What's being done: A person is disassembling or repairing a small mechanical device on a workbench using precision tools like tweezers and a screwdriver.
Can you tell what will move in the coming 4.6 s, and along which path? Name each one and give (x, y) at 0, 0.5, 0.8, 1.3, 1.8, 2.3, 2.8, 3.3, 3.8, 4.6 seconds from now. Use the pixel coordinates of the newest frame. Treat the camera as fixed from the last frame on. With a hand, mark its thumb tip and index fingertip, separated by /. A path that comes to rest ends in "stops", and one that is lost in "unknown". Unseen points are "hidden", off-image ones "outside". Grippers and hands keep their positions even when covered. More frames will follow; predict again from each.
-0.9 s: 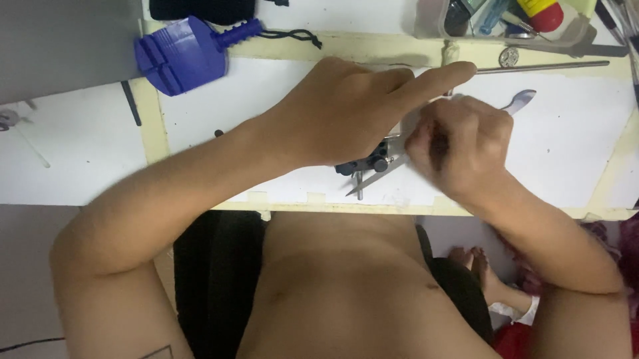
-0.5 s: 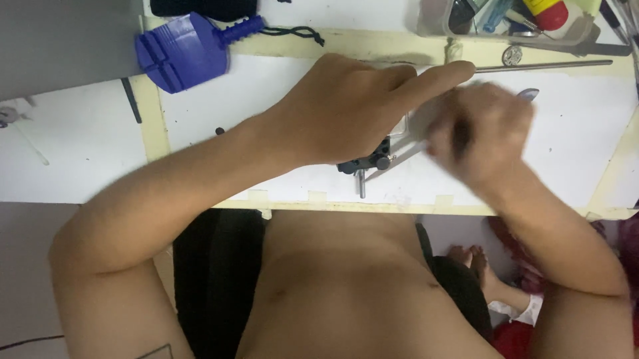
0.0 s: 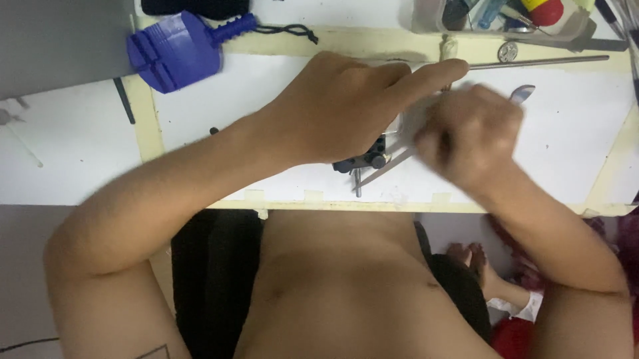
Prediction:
thin metal needle file: (398, 159) (415, 146) (411, 147) (393, 158) (425, 140) (399, 156) (415, 154) (396, 159) (412, 144) (409, 153)
red-handled pry knife: (518, 97) (518, 97) (518, 97) (518, 97) (518, 97) (518, 97) (518, 92) (519, 87) (523, 85) (529, 87)
right hand: (453, 117)/(448, 111) (465, 107)/(457, 96) (458, 106)/(454, 98) (442, 117)/(441, 108) (453, 106)/(454, 118) (453, 114)/(453, 132) (427, 113)/(460, 137) (424, 111)/(441, 134) (441, 103)/(450, 131) (428, 114)/(445, 141)

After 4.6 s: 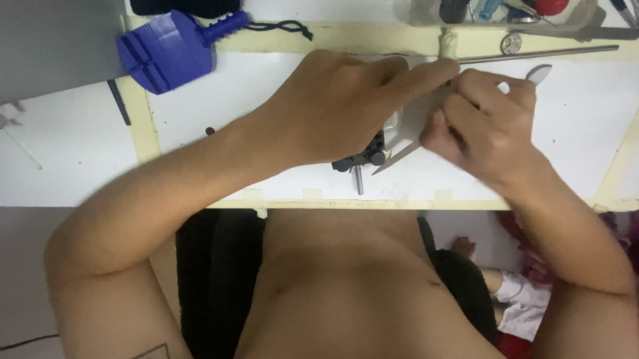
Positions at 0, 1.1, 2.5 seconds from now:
thin metal needle file: (408, 150) (406, 144) (402, 165)
right hand: (428, 108)/(446, 136) (442, 101)/(443, 131) (428, 117)/(444, 154)

